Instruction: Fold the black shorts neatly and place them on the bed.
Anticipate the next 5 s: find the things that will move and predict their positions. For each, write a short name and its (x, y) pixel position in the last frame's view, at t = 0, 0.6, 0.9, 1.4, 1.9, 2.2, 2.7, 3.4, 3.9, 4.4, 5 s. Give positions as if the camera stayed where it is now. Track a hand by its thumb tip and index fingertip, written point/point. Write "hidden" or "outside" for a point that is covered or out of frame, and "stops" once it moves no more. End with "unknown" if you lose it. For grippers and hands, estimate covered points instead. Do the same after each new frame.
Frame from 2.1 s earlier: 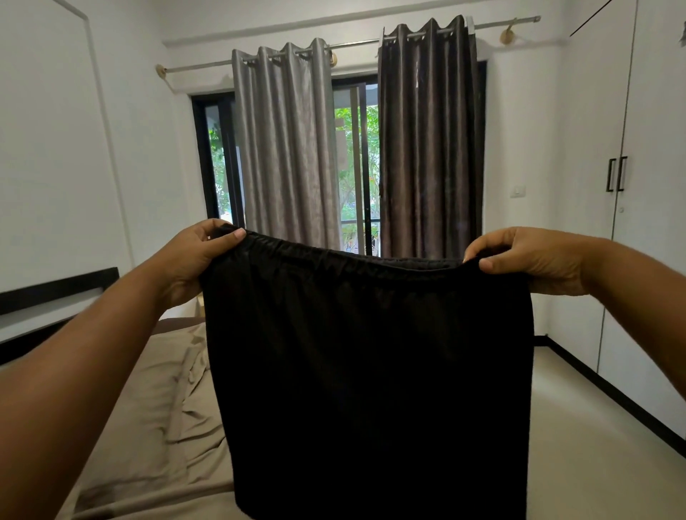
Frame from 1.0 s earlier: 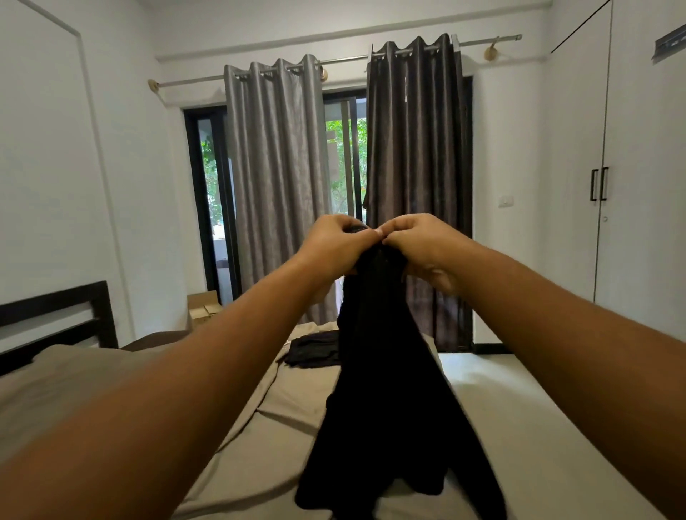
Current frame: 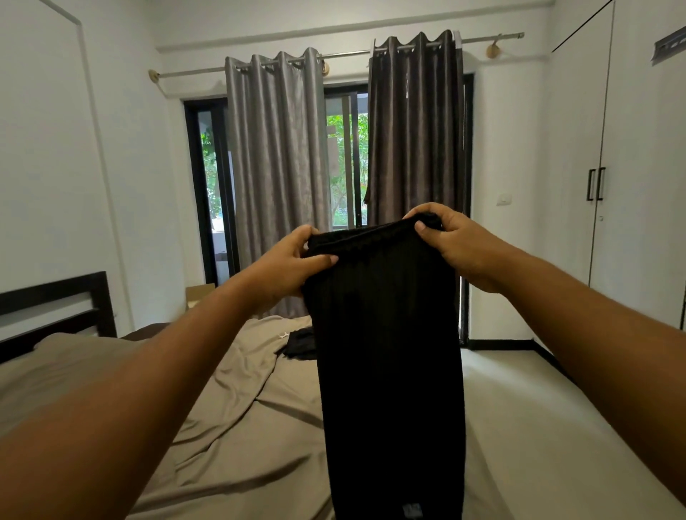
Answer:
black shorts: (388, 370) (338, 407) (303, 404) (222, 305) (228, 487) (232, 486) (232, 485) (238, 469) (233, 469) (236, 460) (238, 469)
left hand: (333, 257)/(332, 246) (290, 308)/(299, 295) (255, 298)/(257, 290) (186, 278)/(186, 264) outside outside outside (192, 449)/(183, 442) (219, 462)/(217, 442) (208, 517)/(210, 479) (192, 456)/(189, 457)
right hand: (417, 225)/(403, 221) (365, 282)/(357, 282) (318, 276)/(324, 286) (259, 274)/(254, 271) outside outside outside (271, 430)/(282, 416) (238, 459)/(246, 437) (258, 502)/(261, 466) (278, 431)/(280, 428)

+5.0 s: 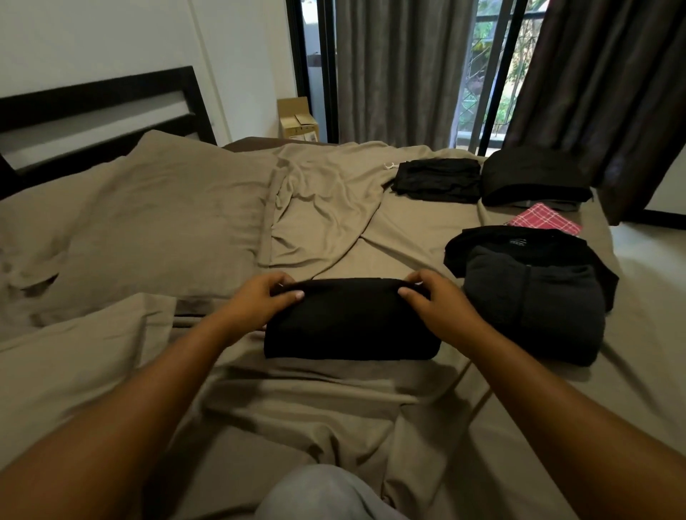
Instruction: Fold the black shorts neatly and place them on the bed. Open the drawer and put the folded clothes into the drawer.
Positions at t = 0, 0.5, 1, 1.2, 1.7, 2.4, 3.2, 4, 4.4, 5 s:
black shorts: (352, 319) (349, 326) (350, 337) (350, 337) (350, 337) hidden hidden hidden hidden hidden
left hand: (298, 292)/(295, 292) (339, 319)/(331, 298) (368, 337)/(347, 292) (452, 366)/(436, 301) outside outside unknown
right hand: (402, 287)/(403, 282) (361, 327)/(372, 298) (406, 352)/(426, 307) (486, 386)/(510, 332) outside outside unknown

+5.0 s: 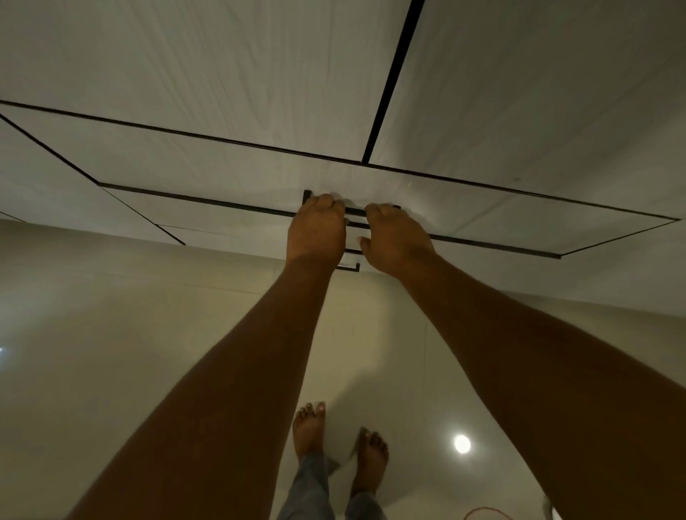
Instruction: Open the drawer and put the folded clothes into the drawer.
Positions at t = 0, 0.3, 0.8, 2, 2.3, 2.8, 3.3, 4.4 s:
white drawer with black handle: (354, 198) (352, 207) (345, 246) (361, 344) (355, 370) (355, 382) (332, 371) (332, 371)
left hand: (339, 219)/(334, 202) (334, 224)/(331, 214) (319, 343)/(327, 321) (343, 497)/(330, 452) outside/(328, 484) outside/(324, 517) outside unknown
right hand: (358, 236)/(369, 204) (360, 251)/(368, 221) (356, 354)/(360, 324) (388, 494)/(393, 454) outside/(402, 496) outside/(405, 510) outside unknown

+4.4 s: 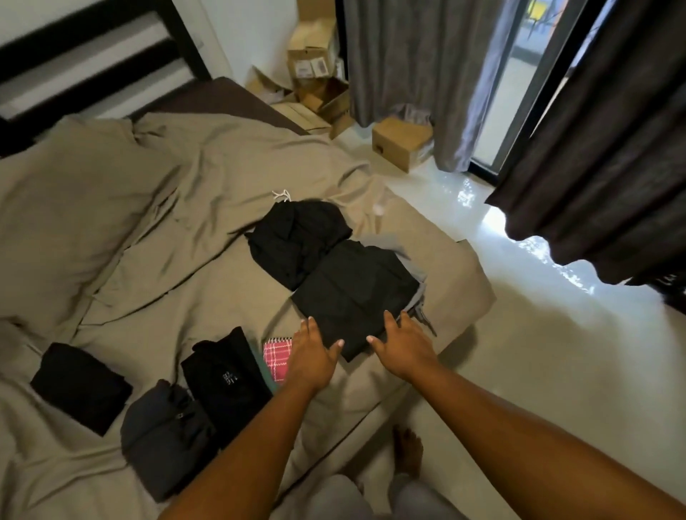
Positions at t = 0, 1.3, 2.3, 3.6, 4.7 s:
stack of folded dark and grey clothes: (357, 296) (356, 300) (408, 294) outside outside
left hand: (342, 338)/(309, 316) (340, 306)/(347, 314) (380, 286)/(383, 299) outside outside
right hand: (370, 333)/(391, 308) (374, 276)/(383, 282) (451, 303)/(450, 303) outside outside

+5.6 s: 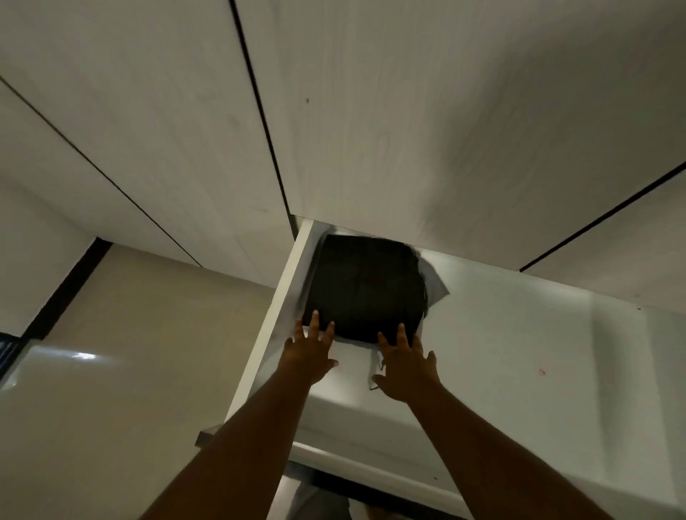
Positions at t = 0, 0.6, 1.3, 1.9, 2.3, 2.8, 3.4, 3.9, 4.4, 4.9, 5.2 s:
left hand: (336, 362)/(330, 320) (232, 499)/(169, 460) outside unknown
right hand: (372, 374)/(382, 329) (232, 505)/(234, 420) outside unknown

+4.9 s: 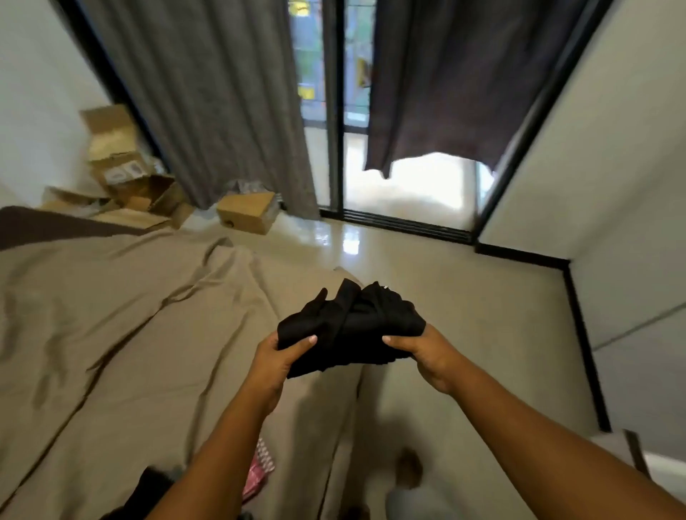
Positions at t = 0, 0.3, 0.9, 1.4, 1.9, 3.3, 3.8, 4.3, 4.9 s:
black garment with white drawstring: (349, 328) (494, 371) outside outside outside outside hidden hidden hidden
folded pink checked cloths: (257, 470) (257, 470) (257, 470) (257, 470) (257, 470) (257, 470) (257, 470) (233, 450) (233, 459)
left hand: (316, 341)/(313, 323) (458, 366)/(446, 327) outside outside outside outside/(546, 489) (287, 519)/(247, 496) (239, 460)/(227, 446) (231, 480)/(221, 457)
right hand: (382, 342)/(383, 316) (526, 404)/(559, 377) outside outside outside outside outside/(314, 486) (236, 470)/(260, 456) (231, 477)/(236, 461)

